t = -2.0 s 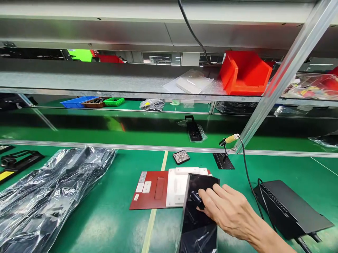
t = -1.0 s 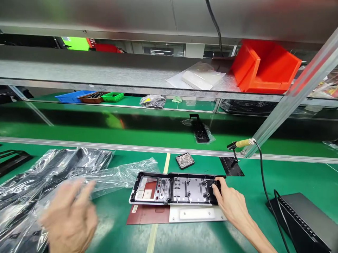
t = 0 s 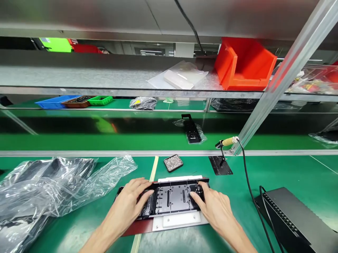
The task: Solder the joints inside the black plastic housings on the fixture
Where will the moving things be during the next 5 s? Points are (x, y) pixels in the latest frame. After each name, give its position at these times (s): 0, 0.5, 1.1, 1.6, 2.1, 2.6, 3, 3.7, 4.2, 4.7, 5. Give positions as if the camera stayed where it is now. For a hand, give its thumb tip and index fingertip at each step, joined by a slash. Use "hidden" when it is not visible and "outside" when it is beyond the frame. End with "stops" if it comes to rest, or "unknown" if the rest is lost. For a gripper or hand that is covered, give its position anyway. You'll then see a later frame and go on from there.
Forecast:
black plastic housing: (164, 198) (164, 202) (156, 198) stops
yellow-handled soldering iron: (228, 141) (228, 141) (228, 141) (229, 142) (253, 149) (234, 168) (218, 179) (198, 186) (196, 187) stops
left hand: (149, 192)/(152, 184) (176, 161)/(174, 160) (178, 159)/(176, 159) (183, 183)/(184, 188) (187, 201)/(188, 205) (181, 206)/(187, 203) (173, 203)/(181, 198) (161, 197)/(166, 190) (160, 197)/(165, 189) (161, 198)/(165, 191) (162, 181)/(164, 180)
right hand: (194, 192)/(199, 185) (196, 193)/(197, 182) (213, 169)/(214, 162) (231, 137)/(232, 135) (273, 143)/(266, 144) (253, 151)/(243, 158) (230, 155)/(223, 170) (199, 167)/(196, 182) (196, 168)/(193, 184) stops

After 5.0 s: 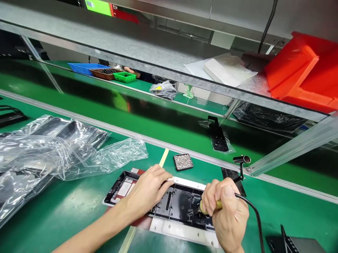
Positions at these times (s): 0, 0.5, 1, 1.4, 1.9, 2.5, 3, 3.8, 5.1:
left hand: (172, 180)/(174, 180) (182, 160)/(180, 164) (182, 161)/(178, 165) (180, 159)/(179, 165) (184, 168)/(186, 170) (194, 196)/(194, 200) (186, 196)/(194, 200) (180, 159)/(179, 164) (174, 207)/(172, 212)

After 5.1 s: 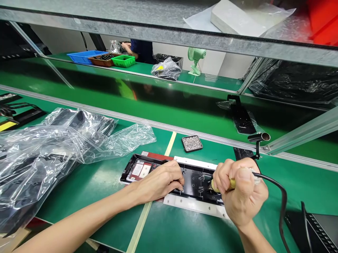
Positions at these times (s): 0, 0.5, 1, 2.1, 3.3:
left hand: (184, 185)/(183, 189) (176, 188)/(184, 187) (173, 188)/(184, 189) (191, 142)/(191, 146) (185, 173)/(186, 174)

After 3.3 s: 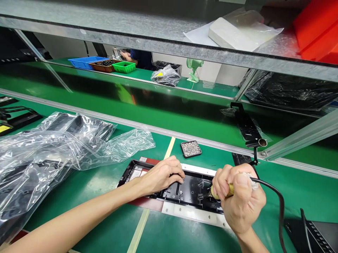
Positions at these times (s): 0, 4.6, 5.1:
yellow-handled soldering iron: (226, 190) (234, 179) (232, 179)
left hand: (185, 179)/(185, 181) (234, 167)/(226, 180) (235, 168)/(226, 181)
right hand: (237, 172)/(233, 185) (243, 177)/(217, 184) (241, 179)/(213, 179)

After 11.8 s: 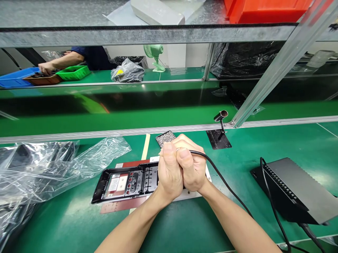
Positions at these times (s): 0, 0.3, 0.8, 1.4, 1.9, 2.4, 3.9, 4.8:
yellow-handled soldering iron: (178, 153) (178, 152) (177, 152) (178, 152) (178, 152) (178, 152) (170, 167) (175, 170)
right hand: (179, 150)/(168, 162) (179, 149)/(167, 162) (179, 148)/(168, 163) (180, 148)/(167, 161) (180, 148)/(169, 162) (179, 148)/(168, 162) (189, 146)/(171, 162) (195, 152)/(177, 172)

